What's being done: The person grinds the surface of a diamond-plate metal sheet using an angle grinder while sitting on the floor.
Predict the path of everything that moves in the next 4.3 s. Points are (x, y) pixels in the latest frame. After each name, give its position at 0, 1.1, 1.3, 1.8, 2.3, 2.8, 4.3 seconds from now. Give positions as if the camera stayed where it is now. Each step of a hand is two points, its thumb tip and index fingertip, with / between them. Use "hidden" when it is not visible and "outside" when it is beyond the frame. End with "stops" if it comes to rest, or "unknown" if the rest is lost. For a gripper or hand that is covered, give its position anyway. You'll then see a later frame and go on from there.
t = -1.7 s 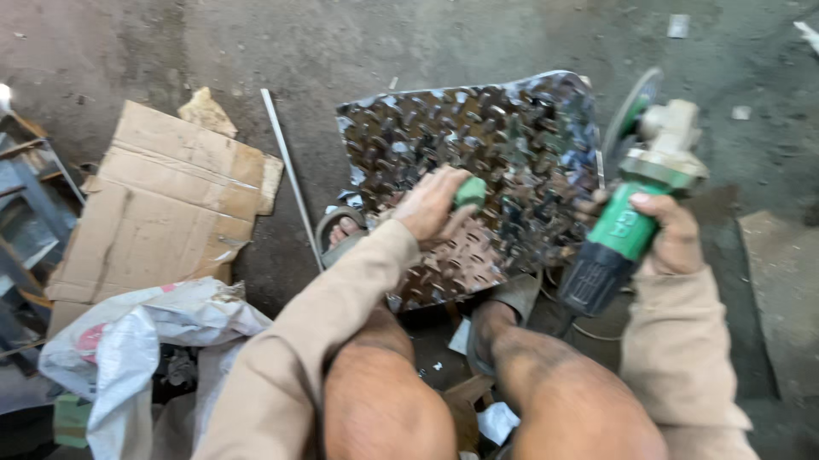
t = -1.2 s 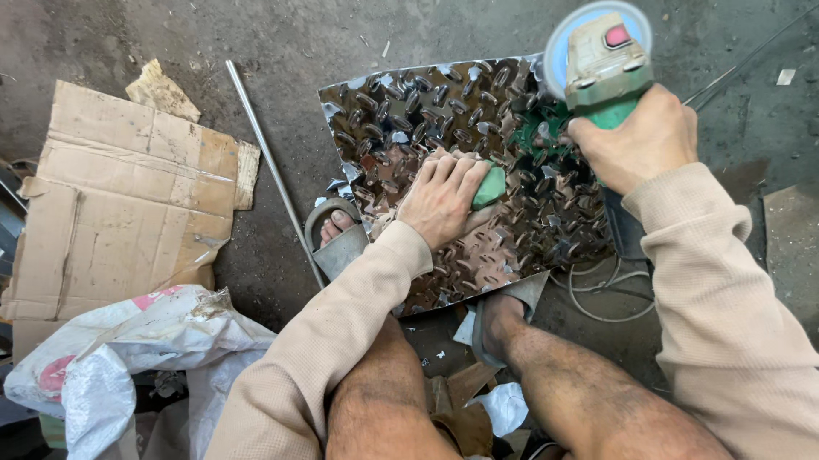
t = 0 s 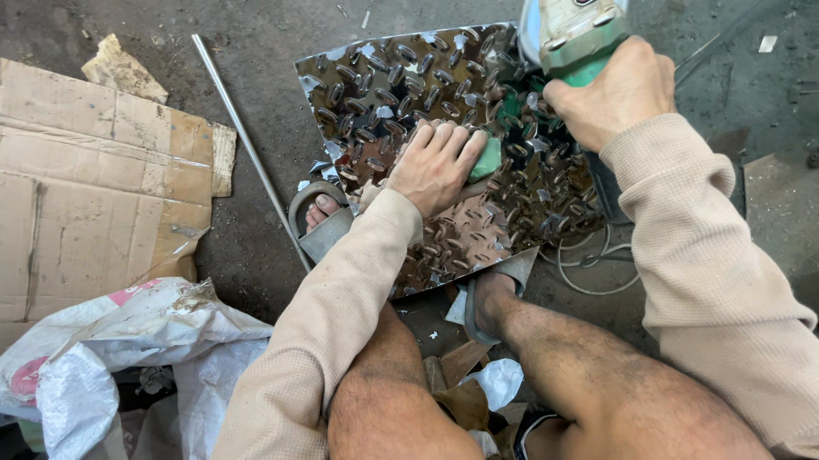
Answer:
green angle grinder: (594, 77) (590, 78) (612, 62) (594, 60) (587, 67) (611, 45) (588, 71)
right hand: (556, 89)/(584, 106) (548, 88)/(585, 98) (575, 71)/(618, 73) (552, 73)/(584, 65) (545, 68)/(582, 76) (569, 50)/(630, 29) (557, 73)/(599, 76)

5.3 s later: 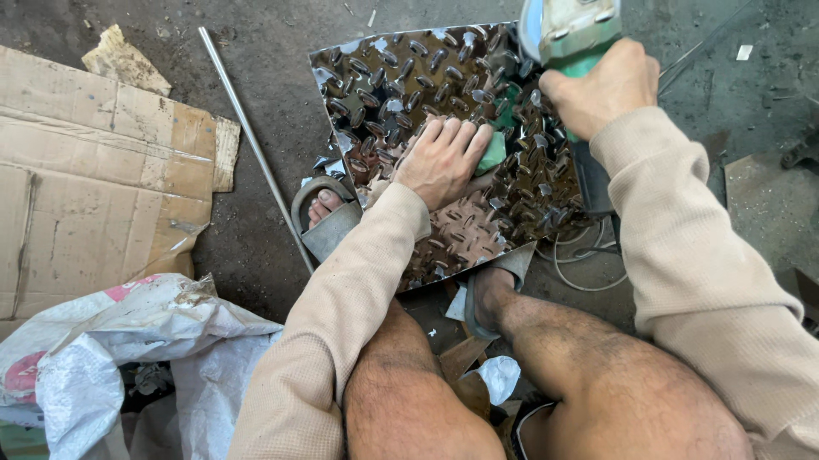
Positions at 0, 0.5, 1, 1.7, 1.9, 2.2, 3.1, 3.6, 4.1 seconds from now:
green angle grinder: (585, 72) (593, 65) (602, 66) (619, 67) (614, 68) (604, 56) (638, 70) (643, 85) (644, 76)
right hand: (547, 79)/(583, 90) (565, 80)/(597, 72) (572, 80)/(616, 67) (588, 82)/(632, 66) (583, 83)/(616, 75) (579, 70)/(623, 55) (612, 78)/(641, 74) (613, 92)/(665, 80) (611, 90)/(681, 51)

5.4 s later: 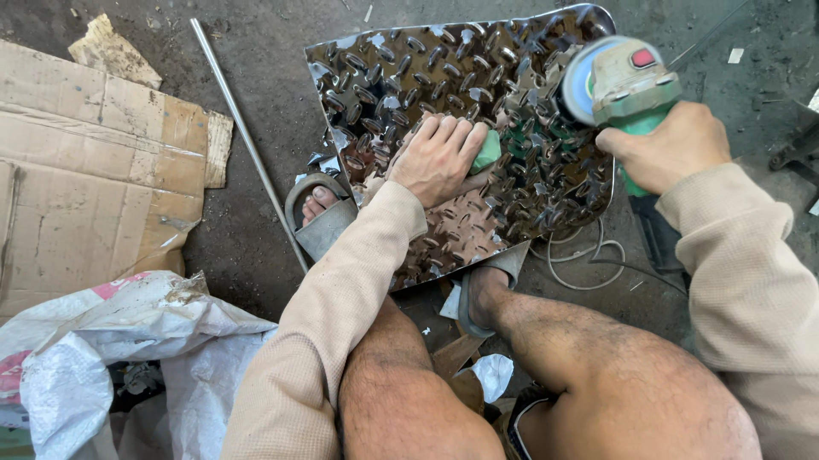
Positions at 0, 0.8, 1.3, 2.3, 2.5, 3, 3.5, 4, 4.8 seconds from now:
green angle grinder: (640, 130) (651, 216) (577, 194) (568, 188) (564, 184) (590, 136) (563, 82) (565, 71) (527, 80)
green polishing compound block: (485, 149) (447, 127) (464, 135) (460, 134) (458, 133) (452, 168) (459, 172) stops
left hand: (500, 168)/(482, 127) (455, 140)/(441, 104) (469, 130)/(470, 101) (450, 130)/(451, 116) (447, 132)/(444, 108) (457, 180)/(453, 147) (465, 186)/(459, 150) stops
right hand: (602, 136)/(645, 150) (630, 215)/(631, 195) (543, 198)/(549, 181) (527, 199)/(535, 178) (532, 189)/(533, 174) (565, 130)/(569, 128) (530, 86)/(554, 89) (533, 75)/(561, 77) (493, 90)/(534, 64)

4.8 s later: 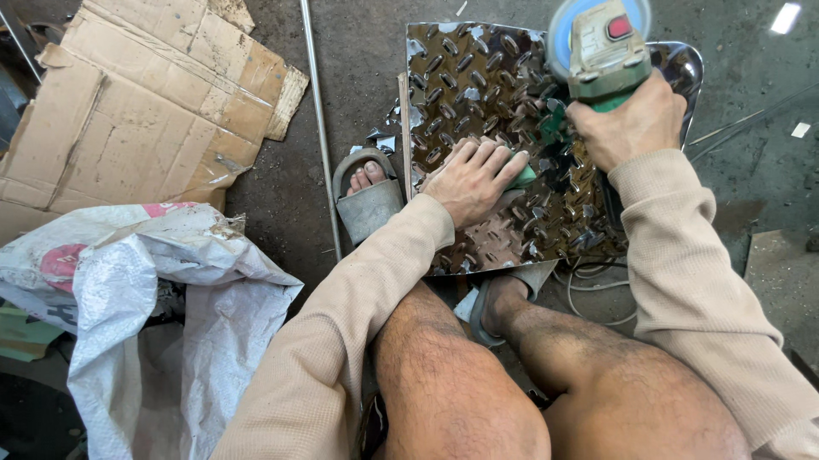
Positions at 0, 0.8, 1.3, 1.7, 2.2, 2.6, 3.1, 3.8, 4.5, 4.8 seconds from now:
green angle grinder: (610, 100) (609, 88) (625, 126) (631, 135) (635, 135) (630, 134) (635, 133) (615, 93) (605, 82) (588, 76)
green polishing compound block: (521, 175) (522, 172) (520, 187) stops
left hand: (526, 191)/(524, 155) (526, 189)/(525, 154) (525, 202)/(523, 167) (524, 207)/(520, 173) stops
right hand: (576, 102)/(619, 87) (579, 93)/(631, 73) (582, 121)/(599, 119) (587, 125)/(605, 135) (593, 119)/(601, 112) (581, 118)/(591, 121) (592, 114)/(596, 127) (582, 90)/(636, 63) (573, 83)/(628, 59) (554, 80)/(616, 53)

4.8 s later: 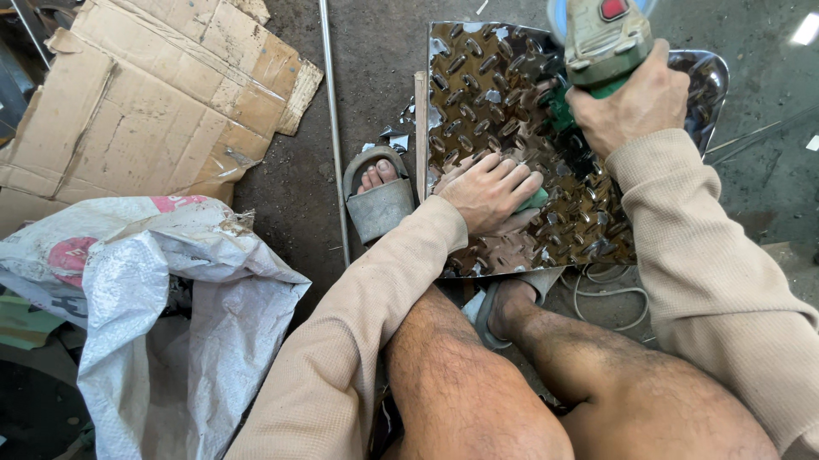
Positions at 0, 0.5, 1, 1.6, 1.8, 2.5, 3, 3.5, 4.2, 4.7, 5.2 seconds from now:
green angle grinder: (609, 84) (619, 99) (628, 88) (615, 82) (631, 87) (607, 83) (644, 98) (610, 92) (604, 86) (674, 123) (675, 102)
right hand: (575, 87)/(640, 62) (585, 107)/(624, 101) (588, 95)/(627, 101) (576, 89)/(613, 97) (594, 91)/(624, 95) (570, 88)/(604, 83) (609, 103)/(643, 97) (577, 96)/(612, 103) (571, 90)/(621, 89) (633, 128)/(664, 126) (632, 111)/(679, 111)

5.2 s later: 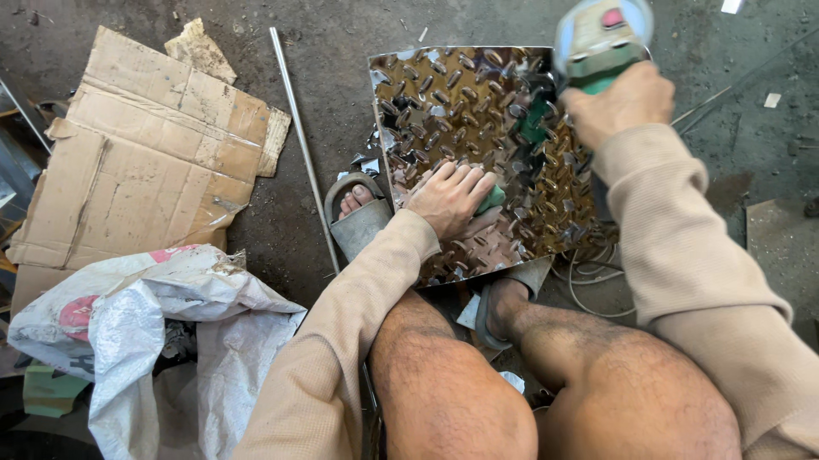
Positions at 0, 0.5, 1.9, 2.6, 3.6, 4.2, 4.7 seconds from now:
green angle grinder: (604, 87) (621, 202) (599, 178) (537, 102) (548, 114) (525, 121) (546, 93)
green polishing compound block: (491, 197) (476, 138) (462, 164) (476, 190) (476, 203) stops
left hand: (503, 210)/(491, 181) (479, 140)/(468, 122) (464, 166)/(455, 139) (478, 202)/(473, 169) (475, 213)/(476, 186) (474, 217)/(474, 186) (483, 215)/(476, 185)
right hand: (567, 102)/(612, 94) (586, 201)/(597, 197) (611, 165)/(560, 168) (509, 109)/(544, 116) (517, 118)/(551, 119) (491, 136)/(530, 135) (513, 108)/(554, 101)

